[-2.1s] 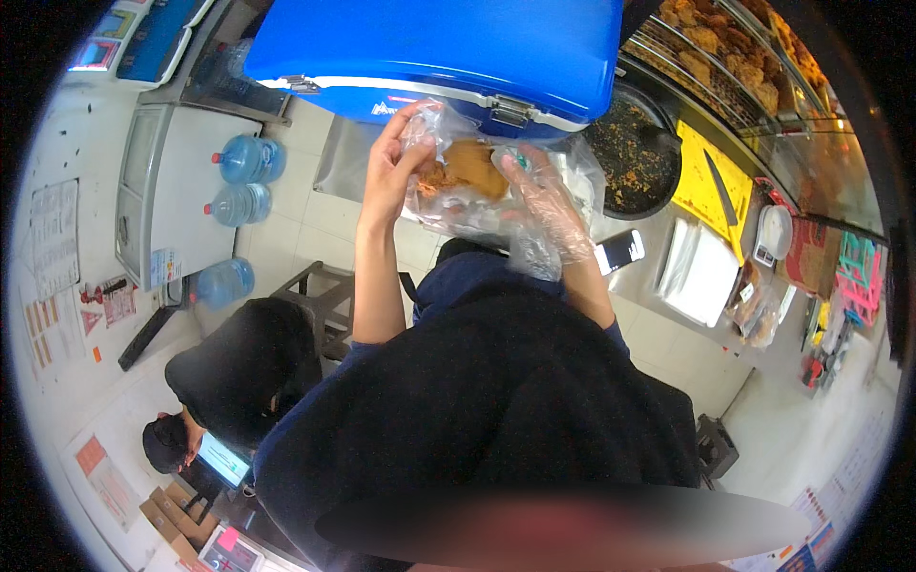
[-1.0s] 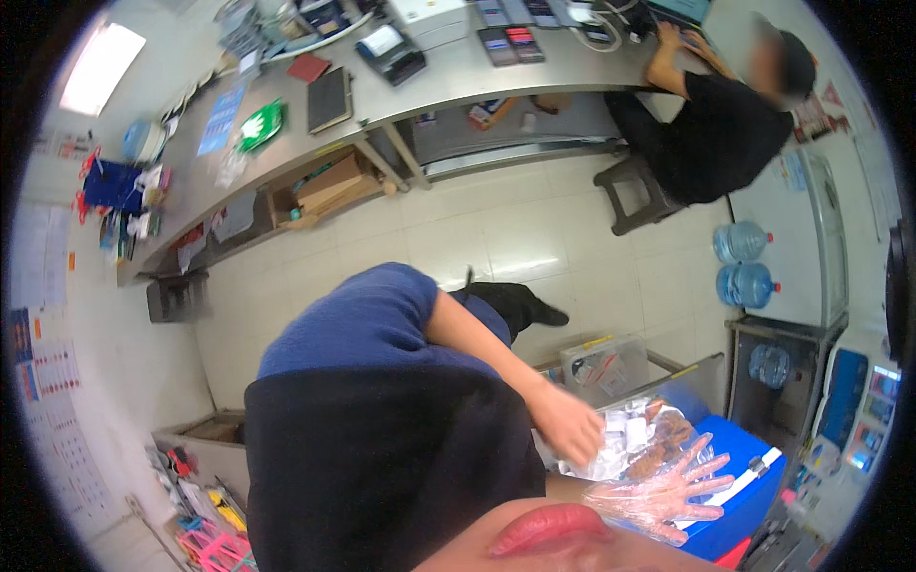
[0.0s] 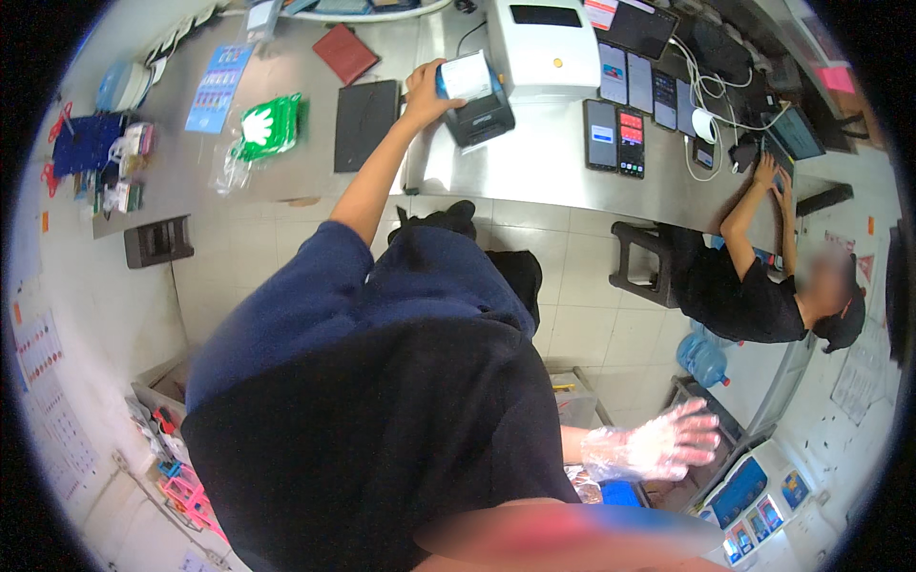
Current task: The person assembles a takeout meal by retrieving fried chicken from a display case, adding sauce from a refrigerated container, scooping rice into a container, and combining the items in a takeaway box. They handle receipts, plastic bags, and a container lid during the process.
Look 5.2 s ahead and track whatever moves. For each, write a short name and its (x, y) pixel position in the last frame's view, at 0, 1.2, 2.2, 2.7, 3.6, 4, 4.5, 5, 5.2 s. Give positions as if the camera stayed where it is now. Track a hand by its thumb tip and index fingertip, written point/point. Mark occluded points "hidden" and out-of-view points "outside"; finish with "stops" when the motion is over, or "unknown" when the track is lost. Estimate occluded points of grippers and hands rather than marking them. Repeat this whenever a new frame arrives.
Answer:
white paper receipt: (465, 77) (509, 114) (397, 539) (367, 562) (456, 564) outside (477, 568) (462, 570) (462, 563)
handful of fried chicken bites: hidden hidden hidden hidden hidden hidden hidden outside (371, 538)
left hand: (463, 103)/(443, 63) (489, 151)/(481, 141) (411, 492)/(398, 516) (373, 533)/(385, 549) (457, 539)/(474, 548) (468, 547)/(483, 554) (476, 545)/(491, 550) (465, 550)/(479, 556) (466, 544)/(479, 550)
right hand: (685, 475)/(713, 461) (630, 109)/(621, 90) (303, 434)/(288, 425) (326, 494)/(323, 493) outside outside outside outside (373, 538)/(373, 535)

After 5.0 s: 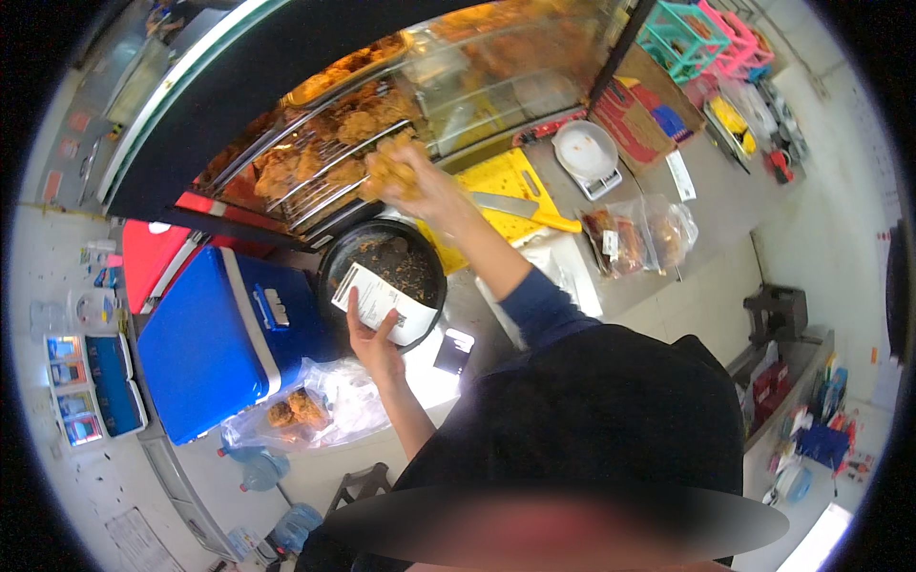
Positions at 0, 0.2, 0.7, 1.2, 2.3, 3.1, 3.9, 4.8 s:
white paper receipt: (384, 303) (389, 311) (434, 274) (437, 281) (462, 273) (446, 298) (467, 286) (455, 293)
handful of fried chicken bites: (389, 169) (546, 168) (587, 156) stops
left hand: (398, 314)/(357, 289) (404, 318)/(363, 295) (450, 283)/(408, 260) (449, 286)/(409, 264) (479, 285)/(438, 257) (463, 307)/(419, 283) (482, 296)/(441, 269) (471, 301)/(428, 277)
right hand: (391, 176)/(393, 155) (538, 158)/(534, 153) (589, 141)/(590, 139) (605, 143)/(598, 141) (600, 105)/(594, 97) (559, 145)/(553, 135) (600, 137)/(597, 124) (623, 98)/(620, 101)

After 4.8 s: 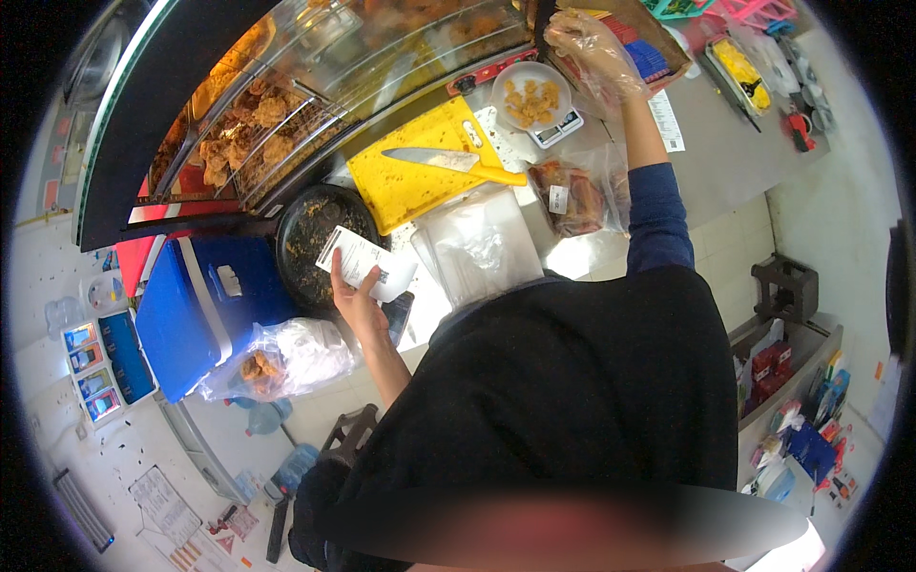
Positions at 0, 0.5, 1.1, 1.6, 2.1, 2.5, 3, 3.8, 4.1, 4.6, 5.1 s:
white paper receipt: (365, 263) (359, 277) (355, 272) (363, 257) (352, 268) (273, 263) hidden hidden (91, 97) hidden (77, 221)
left hand: (379, 270)/(341, 249) (374, 283)/(336, 264) (367, 276)/(330, 260) (379, 268)/(342, 244) (361, 277)/(338, 257) (282, 268)/(270, 254) unknown
right hand: (556, 32)/(556, 36) (528, 82)/(537, 82) (543, 65)/(549, 70) (602, 74)/(603, 76) (198, 121)/(210, 115) unknown

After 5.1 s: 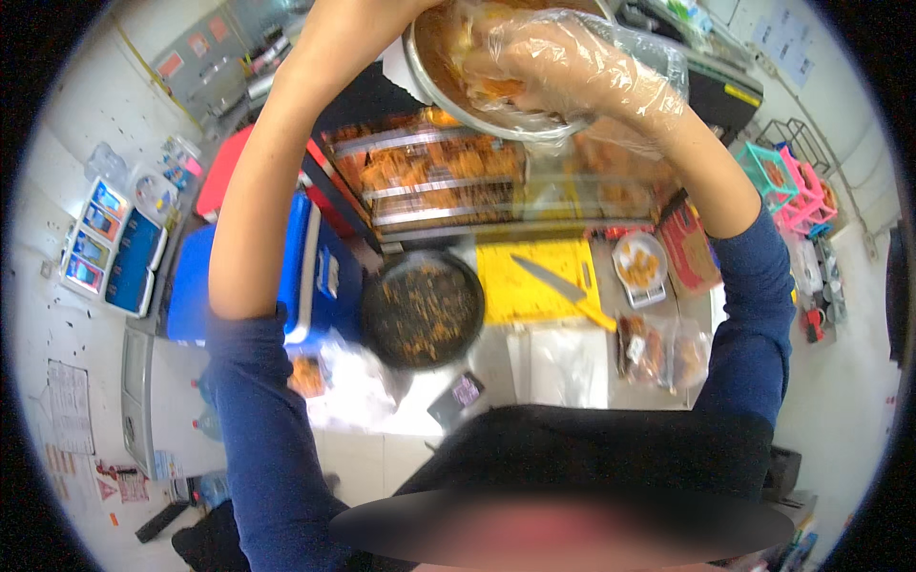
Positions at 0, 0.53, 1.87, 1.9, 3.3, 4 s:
white paper receipt: (401, 69) (496, 254) (294, 368) (295, 367) (243, 414) (471, 339)
large clear plastic bag of food: (341, 383) (341, 383) (326, 380) (325, 379) (317, 377) (317, 377)
handful of fried chicken bites: (640, 267) (640, 267) (640, 267) (640, 267) (638, 265) (514, 302)
translucent white plastic bowl: (640, 262) (640, 262) (640, 262) (640, 262) (639, 259) (526, 274)
steel mixing bowl with orange sauce: (494, 64) (551, 277) (518, 296) stops
sauce-stained clear plastic sheet: (479, 50) (637, 228) (334, 354) (335, 355) hidden hidden
left hand: outside (510, 271)/(498, 265) (306, 366)/(284, 357) (306, 367)/(285, 358) (246, 395)/(235, 395) (473, 340)/(463, 323)
right hand: (508, 85)/(482, 66) (662, 230)/(659, 219) (317, 357)/(312, 354) (319, 362)/(316, 358) (642, 281)/(643, 286) (546, 284)/(552, 283)

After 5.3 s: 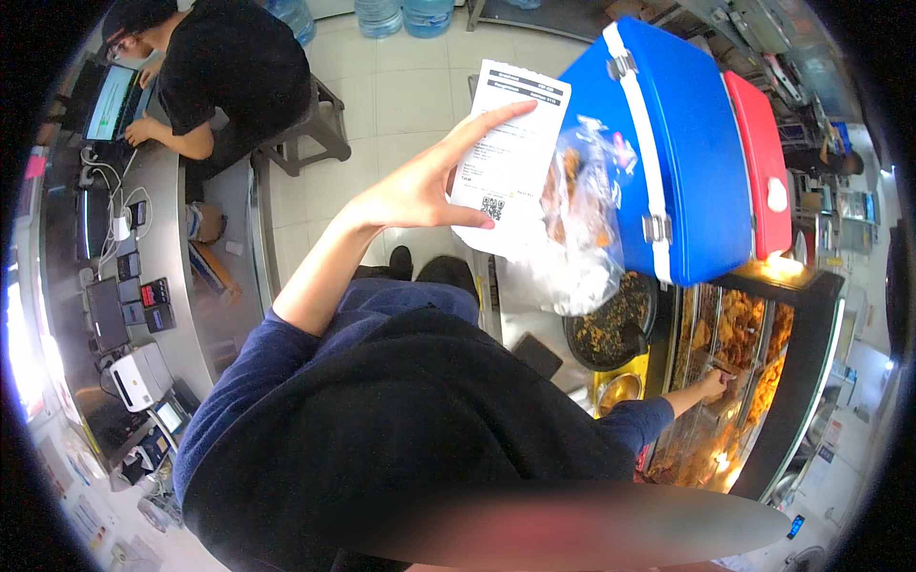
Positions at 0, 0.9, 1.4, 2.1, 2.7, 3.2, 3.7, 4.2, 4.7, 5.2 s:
white paper receipt: (508, 157) outside outside (679, 38) (726, 47) (720, 106) (708, 94) (697, 84) (685, 89) (653, 23)
handful of fried chicken bites: (620, 393) (620, 393) (620, 393) (620, 393) (620, 393) (620, 393) (620, 393) (635, 386) (650, 395) (784, 284)
steel mixing bowl with orange sauce: (620, 392) (620, 392) (620, 392) (620, 392) (620, 392) (620, 392) (620, 392) (640, 388) (655, 398) (802, 331)
sliding glass door of display case: (730, 343) hidden hidden hidden hidden hidden (750, 328) (750, 328) hidden hidden
left hand: (487, 227)/(529, 108) outside outside (685, 45)/(680, 45) (712, 39)/(714, 43) (683, 92)/(712, 114) (645, 68)/(696, 107) (642, 95)/(694, 101) (639, 89)/(675, 107) (630, 7)/(647, 20)
right hand: (723, 366)/(722, 371) (798, 133)/(801, 124) (735, 76)/(734, 79) (724, 54)/(727, 61) outside (533, 27)/(524, 39) (533, 276)/(535, 275) (627, 381)/(612, 387) (636, 396)/(632, 407) (794, 322)/(784, 334)

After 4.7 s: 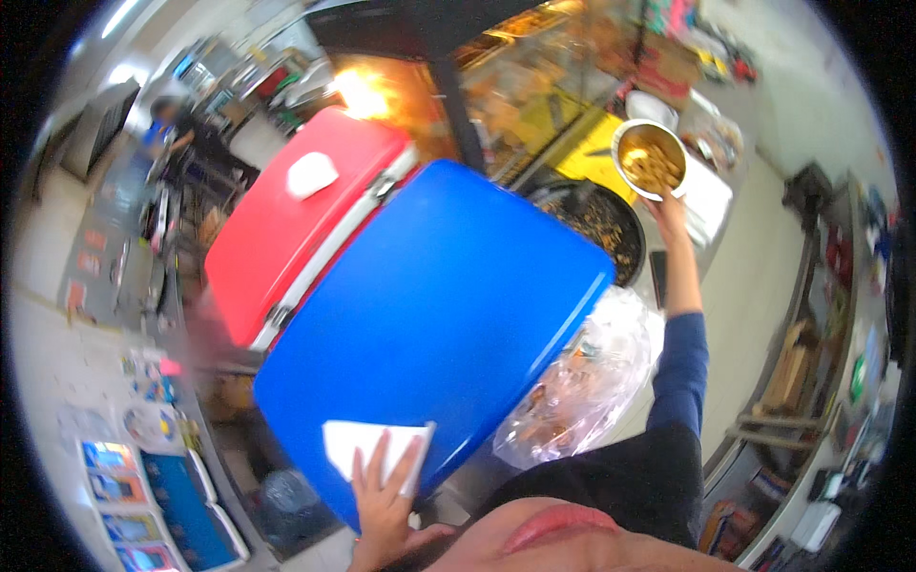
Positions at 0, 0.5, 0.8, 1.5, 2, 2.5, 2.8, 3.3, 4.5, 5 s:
white paper receipt: (376, 452) (295, 469) (222, 403) (173, 310) (217, 154) (256, 112) (275, 77) (316, 37) (317, 14) (302, 21)
handful of fried chicken bites: (651, 167) (454, 88) (263, 74) (188, 198) (215, 144) (265, 75) (278, 51) (304, 22) (312, 1) (298, 11)
steel mixing bowl with orange sauce: (650, 159) (589, 57) (262, 82) (185, 202) (216, 143) (265, 75) (278, 50) (304, 22) (312, 1) (297, 11)
left hand: (455, 510)/(418, 451) (302, 497)/(303, 484) (228, 422)/(225, 413) (177, 316)/(169, 303) (213, 169)/(218, 155) (255, 119)/(258, 110) (275, 81)/(278, 76) (316, 34)/(318, 41) (314, 13)/(316, 14) (297, 20)/(299, 22)
right hand: (663, 183)/(668, 176) (668, 130)/(651, 115) (247, 126)/(253, 122) (193, 195)/(198, 199) (262, 159)/(272, 157) (287, 76)/(292, 77) (305, 55)/(310, 56) (329, 30)/(335, 29) outside/(328, 3) (335, 4)/(335, 7)

